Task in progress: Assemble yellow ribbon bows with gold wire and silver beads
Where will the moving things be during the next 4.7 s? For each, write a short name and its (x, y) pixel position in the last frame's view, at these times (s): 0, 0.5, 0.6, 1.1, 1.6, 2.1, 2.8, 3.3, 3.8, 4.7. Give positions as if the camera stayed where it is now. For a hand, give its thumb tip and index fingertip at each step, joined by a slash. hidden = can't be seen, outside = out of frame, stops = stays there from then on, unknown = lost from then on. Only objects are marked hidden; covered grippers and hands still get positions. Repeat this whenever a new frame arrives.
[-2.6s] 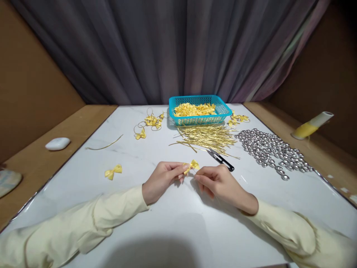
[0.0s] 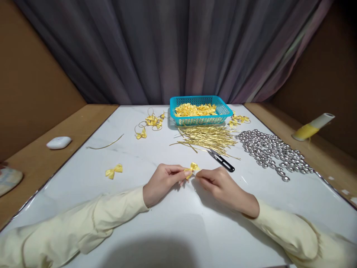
yellow ribbon bow: (192, 170) (191, 170) (192, 169) (192, 168) (191, 164) (190, 165) (192, 171) (193, 174) (198, 162) (195, 180)
left hand: (191, 172)/(187, 185) (191, 172)/(189, 184) (191, 173)/(190, 183) (191, 170)/(191, 179) (190, 167)/(190, 177) (190, 169)/(193, 176) (186, 177)/(196, 172) (185, 181)/(198, 175) (191, 170)/(193, 160) (194, 176)/(197, 188)
right hand: (201, 178)/(201, 190) (198, 179)/(202, 191) (197, 179)/(201, 190) (196, 176)/(202, 188) (198, 172)/(199, 181) (200, 175)/(200, 182) (198, 174)/(198, 183) (199, 176)/(201, 185) (206, 175)/(203, 179) (197, 170)/(198, 176)

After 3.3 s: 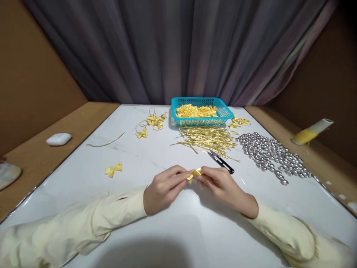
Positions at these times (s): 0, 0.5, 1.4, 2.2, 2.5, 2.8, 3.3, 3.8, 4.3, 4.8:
yellow ribbon bow: (194, 174) (199, 162) (196, 180) (196, 179) (195, 178) (196, 179) (196, 178) (196, 182) (198, 192) (199, 186)
left hand: (185, 181)/(199, 175) (192, 170)/(194, 161) (194, 176)/(197, 189) (194, 175)/(196, 188) (194, 173)/(195, 185) (197, 175)/(196, 185) (199, 176)/(197, 185) (200, 184)/(196, 193) (203, 192)/(194, 199) (202, 188)/(200, 190)
right hand: (200, 177)/(202, 186) (206, 176)/(204, 180) (197, 170)/(198, 176) (200, 162)/(205, 173) (199, 162)/(199, 181) (194, 168)/(196, 183) (195, 164)/(201, 176) (202, 159)/(205, 172) (219, 143)/(220, 153) (222, 140)/(220, 151)

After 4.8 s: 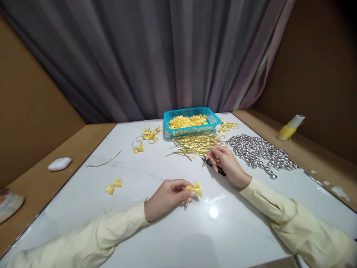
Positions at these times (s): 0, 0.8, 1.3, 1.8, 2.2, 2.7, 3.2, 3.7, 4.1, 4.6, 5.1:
yellow ribbon bow: (194, 191) (196, 201) (268, 196) (273, 186) (272, 187) (272, 187) (269, 186) (236, 166) (224, 161) (226, 163) (232, 171)
silver bead: hidden hidden hidden hidden hidden hidden (244, 153) (260, 127) (226, 168) (227, 169) (231, 177)
thin needle with thread: hidden (212, 156) (275, 165) hidden hidden hidden hidden (259, 128) (253, 156) (242, 155) (237, 128)
left hand: (196, 192)/(196, 195) (198, 201)/(198, 208) (264, 196)/(257, 196) (267, 184)/(265, 185) (263, 186)/(266, 185) (260, 188)/(266, 185) (263, 186)/(264, 186) (234, 165)/(240, 174) (222, 162)/(229, 170) (226, 162)/(232, 171) (232, 169)/(237, 180)
right hand: (210, 147)/(210, 156) (215, 153)/(216, 159) (279, 168)/(273, 168) (264, 159)/(260, 161) (258, 158)/(261, 160) (254, 159)/(247, 154) (246, 153)/(246, 153) (263, 126)/(263, 126) (259, 155)/(266, 158) (254, 137)/(252, 136) (244, 125)/(241, 125)

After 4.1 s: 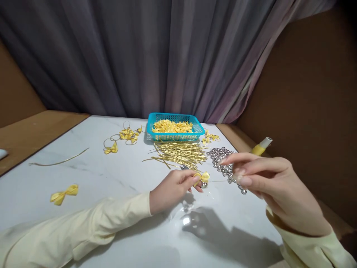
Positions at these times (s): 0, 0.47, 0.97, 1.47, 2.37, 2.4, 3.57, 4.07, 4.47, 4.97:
yellow ribbon bow: (202, 177) (204, 180) (209, 189) (207, 193) (205, 200) (205, 200) (204, 202) (204, 203) (205, 201) (207, 200)
silver bead: (204, 185) (204, 187) (207, 196) hidden hidden hidden hidden hidden hidden (204, 207)
thin needle with thread: (230, 179) (220, 176) (218, 146) (218, 146) hidden hidden (212, 199) (212, 200) (213, 200) (212, 196)
left hand: (201, 178)/(207, 188) (204, 179)/(209, 189) (209, 187)/(213, 199) (213, 197)/(211, 200) (209, 207)/(209, 212) (209, 207)/(209, 212) (204, 209)/(205, 215) (202, 209)/(205, 215) (212, 209)/(211, 212) (206, 194)/(208, 209)
right hand: (235, 178)/(241, 183) (232, 158)/(231, 157) (225, 144)/(222, 143) (224, 143)/(221, 143) (222, 198)/(215, 207) (222, 198)/(215, 207) (237, 206)/(215, 214) (232, 204)/(214, 213) (236, 206)/(215, 211) (235, 200)/(215, 205)

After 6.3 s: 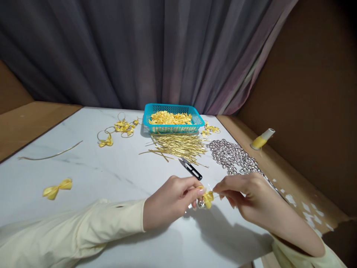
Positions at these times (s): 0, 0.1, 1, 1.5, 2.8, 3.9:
yellow ribbon bow: (206, 197) (206, 197) (205, 195) (206, 190) (206, 186) (203, 180)
silver bead: (201, 203) (201, 203) (203, 203) (204, 198) (205, 195) (210, 185)
left hand: (202, 189)/(204, 202) (202, 189)/(203, 202) (205, 187)/(206, 202) (207, 185)/(208, 198) (204, 181)/(204, 198) (202, 179)/(207, 193)
right hand: (236, 194)/(215, 201) (236, 194)/(215, 200) (224, 191)/(211, 198) (220, 185)/(212, 192) (212, 183)/(211, 184) (210, 172)/(212, 180)

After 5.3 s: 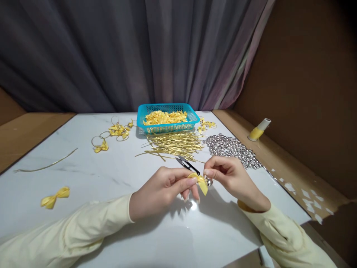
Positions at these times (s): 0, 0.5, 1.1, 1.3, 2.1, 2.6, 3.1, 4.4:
yellow ribbon bow: (199, 182) (202, 186) (203, 188) (204, 188) (204, 188) (203, 180) stops
left hand: (197, 181)/(200, 198) (199, 185)/(202, 202) (201, 187)/(202, 203) (201, 187)/(203, 204) (203, 185)/(203, 201) (202, 177)/(201, 194) (199, 180)/(201, 198) (192, 182)/(200, 186)
right hand: (204, 171)/(208, 178) (203, 174)/(208, 180) (202, 176)/(206, 183) (202, 178)/(206, 184) (202, 177)/(206, 182) (206, 167)/(208, 175) stops

